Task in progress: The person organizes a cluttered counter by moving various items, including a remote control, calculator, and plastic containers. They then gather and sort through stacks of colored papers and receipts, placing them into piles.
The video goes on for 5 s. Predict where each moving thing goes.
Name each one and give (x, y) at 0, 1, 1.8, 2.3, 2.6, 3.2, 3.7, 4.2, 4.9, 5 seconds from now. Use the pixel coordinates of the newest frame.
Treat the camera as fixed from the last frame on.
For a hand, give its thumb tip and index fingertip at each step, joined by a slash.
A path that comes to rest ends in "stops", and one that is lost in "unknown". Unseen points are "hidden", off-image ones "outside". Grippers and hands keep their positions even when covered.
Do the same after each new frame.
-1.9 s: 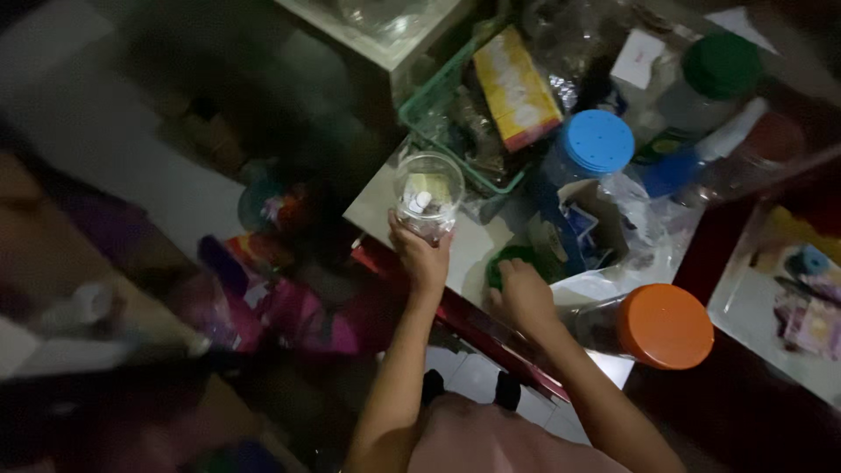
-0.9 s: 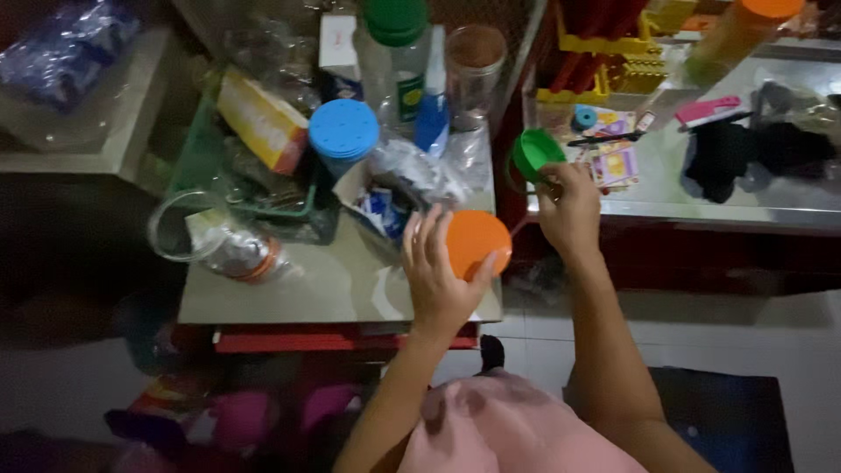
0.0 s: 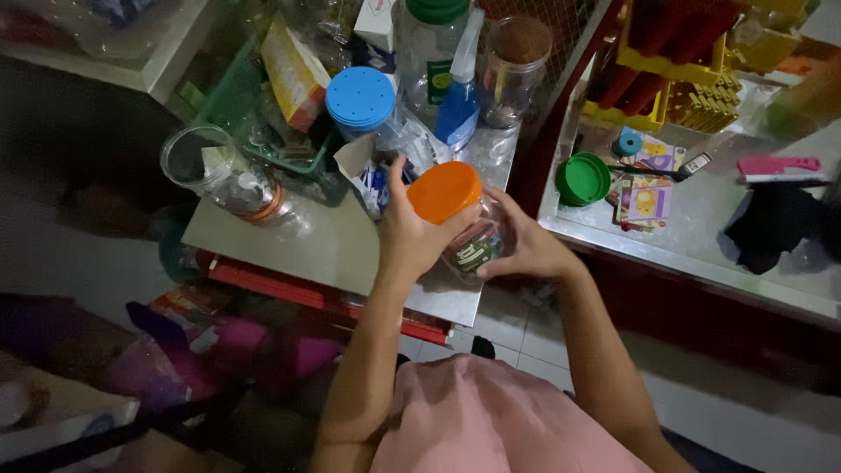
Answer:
clear jar with orange lid: (457, 217) (454, 145) (499, 134) (499, 134) (499, 134) (499, 134) (485, 161) (412, 174) (495, 208) (500, 209)
open blue carton of sachets: (372, 180) (354, 207) (276, 250) (290, 234) (442, 229) (492, 231) (409, 257) (419, 266) (502, 321) (502, 321)
clear plastic bag with white contents: (420, 142) (420, 142) (344, 208) (353, 261) (339, 257) stops
blue spray bottle: (459, 99) (459, 99) (459, 99) (459, 99) (459, 99) (459, 99) (459, 99) (459, 99) (510, 136) (520, 138)
left hand: (472, 214)/(400, 160) (373, 248)/(290, 190) (311, 267)/(206, 268) (338, 262)/(240, 237) (480, 277)/(380, 216) (533, 259)/(445, 228) (450, 271)/(358, 268) (476, 284)/(366, 268) (498, 238)/(476, 202) (509, 247)/(489, 208)
right hand: (481, 274)/(484, 187) (445, 192)/(476, 153) (352, 259)/(336, 218) (367, 280)/(367, 226) (507, 262)/(490, 231) (572, 257)/(569, 245) (500, 210)/(517, 151) (469, 191)/(465, 169) (514, 132)/(529, 111) (524, 139)/(542, 115)

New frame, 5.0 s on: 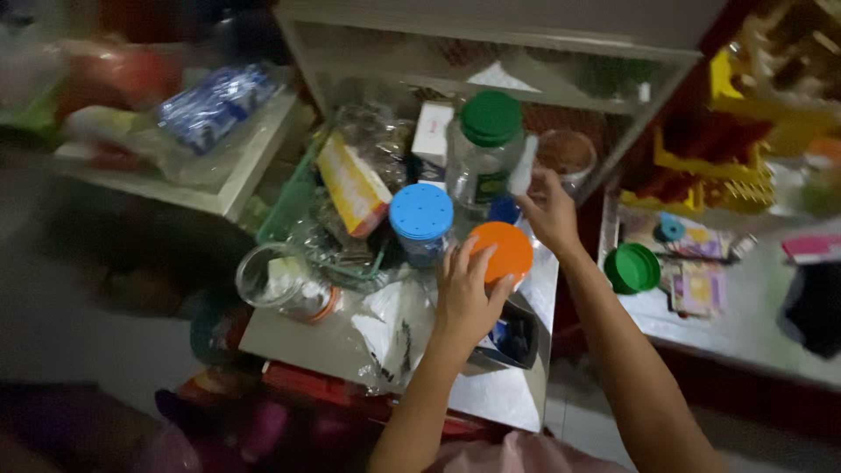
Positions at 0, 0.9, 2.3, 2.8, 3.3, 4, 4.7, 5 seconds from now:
clear jar with orange lid: (498, 258) (432, 280) (432, 280) hidden hidden hidden hidden hidden
blue spray bottle: (513, 197) (695, 312) (799, 349) (748, 394) stops
left hand: (509, 280)/(491, 248) (656, 354)/(651, 329) (698, 379)/(676, 360) (769, 379)/(764, 356) outside outside outside outside
right hand: (516, 197)/(529, 179) (703, 309)/(712, 303) (788, 344)/(840, 343) outside outside outside outside outside

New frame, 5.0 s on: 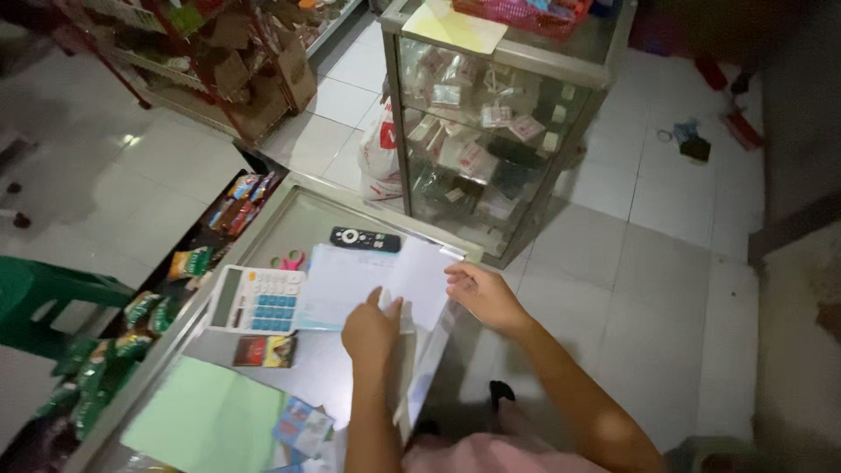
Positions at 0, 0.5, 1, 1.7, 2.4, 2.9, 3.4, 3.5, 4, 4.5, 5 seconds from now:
left hand: (399, 300)/(378, 288) (421, 272)/(395, 266) (329, 370)/(283, 385) (336, 391)/(294, 405) outside outside outside outside outside unknown
right hand: (449, 292)/(448, 276) (456, 241)/(448, 229) (376, 308)/(364, 298) (304, 379)/(288, 373) outside outside outside outside outside unknown

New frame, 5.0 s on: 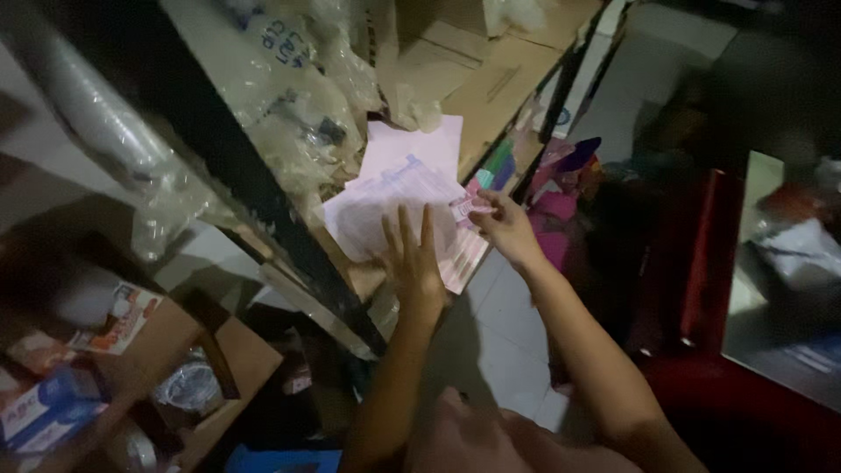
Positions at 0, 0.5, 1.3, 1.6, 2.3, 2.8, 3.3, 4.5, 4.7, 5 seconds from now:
printed pink invoice sheets: (392, 210) (403, 216) (447, 223) (555, 267) outside outside outside stops
stack of plain pale pink papers: (418, 142) (437, 147) (497, 134) (664, 189) outside outside outside stops
left hand: (424, 264)/(425, 209) (438, 239)/(433, 223) (477, 257)/(479, 246) (587, 313)/(593, 305) outside outside outside outside unknown
right hand: (474, 215)/(479, 195) (459, 179)/(471, 189) (517, 196)/(519, 182) (664, 263)/(671, 248) outside outside outside unknown

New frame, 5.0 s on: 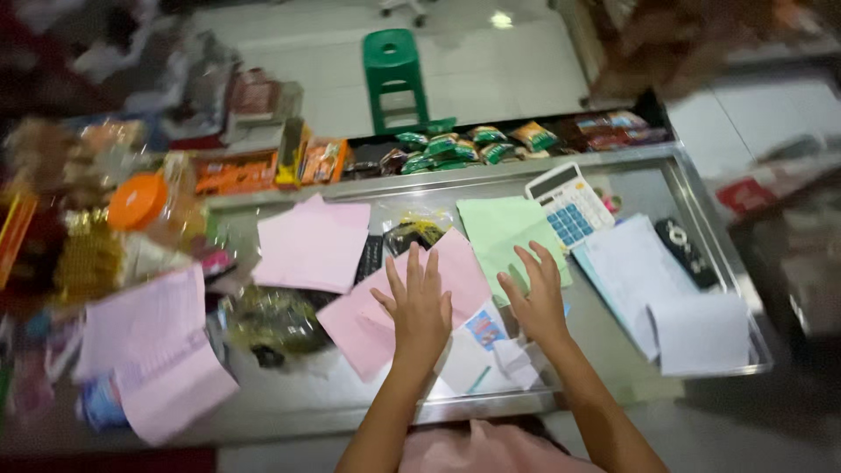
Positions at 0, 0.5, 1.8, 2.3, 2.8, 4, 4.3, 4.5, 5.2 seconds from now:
stack of blue picture cards: (532, 304) (538, 324) (538, 324) (538, 324) (538, 324) (528, 303) (527, 353) (524, 354) (541, 352)
crumpled white receipt: (516, 363) (516, 363) (516, 363) (516, 363) (500, 352) (483, 357) (487, 348) (491, 350) (490, 334)
left hand: (449, 296)/(431, 251) (512, 365)/(470, 329) outside (627, 374)/(615, 363) (538, 361)/(511, 352) (472, 362)/(453, 348) (492, 345)/(472, 340) (502, 343)/(481, 346) (485, 334)/(485, 330)
right hand: (501, 276)/(518, 247) (554, 295)/(559, 256) (579, 420)/(583, 370) (674, 291)/(673, 283) (574, 330)/(570, 304) (535, 307)/(528, 296) (533, 355)/(522, 347) (530, 355)/(510, 343) (546, 349)/(531, 342)

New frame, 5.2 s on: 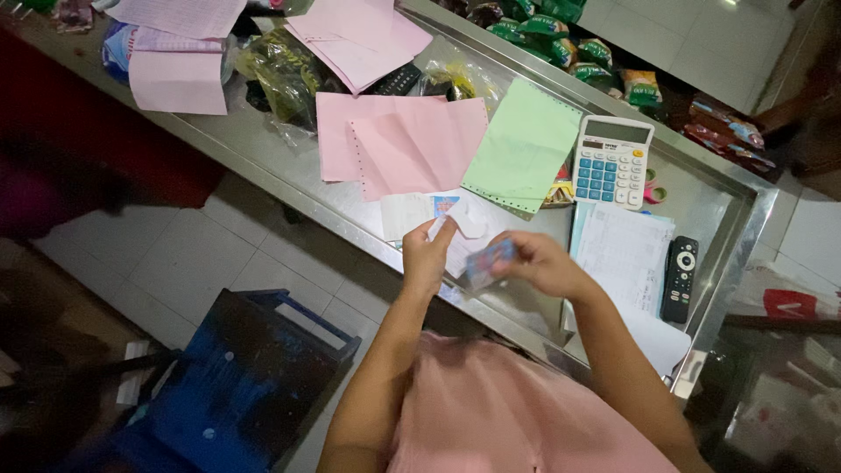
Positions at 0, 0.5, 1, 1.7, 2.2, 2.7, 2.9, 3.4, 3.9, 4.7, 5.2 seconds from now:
stack of blue picture cards: (489, 263) (488, 248) (492, 234) (423, 254) (356, 233) (361, 212) (401, 212) (410, 201) (422, 194) (412, 212) (412, 212)
crumpled white receipt: (460, 226) (456, 254) (454, 240) hidden hidden hidden hidden hidden hidden hidden hidden
folded white receipts: (405, 214) (405, 214) (405, 214) (405, 214) (418, 217) (440, 217) (438, 232) (461, 217) (475, 179) (435, 162) (445, 174)
blue picture card pack: (445, 205) (445, 205) (445, 205) (445, 205) (445, 206) (451, 240) (460, 250) (485, 232) (459, 213) stops
left hand: (455, 219)/(459, 220) (471, 248)/(476, 238) (446, 247)/(438, 234) (422, 249)/(431, 240) (364, 226)/(344, 202) (381, 212)/(360, 181) (419, 224)/(416, 195) (415, 197)/(416, 192) (442, 208)/(397, 162) (419, 153)/(423, 147) (415, 175)/(386, 126)
right hand: (496, 265)/(489, 253) (490, 251)/(483, 237) (493, 233)/(494, 214) (442, 263)/(442, 228) (418, 237)/(450, 195) (443, 229)/(443, 209) (444, 243)/(449, 235) (479, 220)/(480, 210) (496, 172)/(499, 164) (470, 168)/(467, 163) (482, 162)/(468, 153)

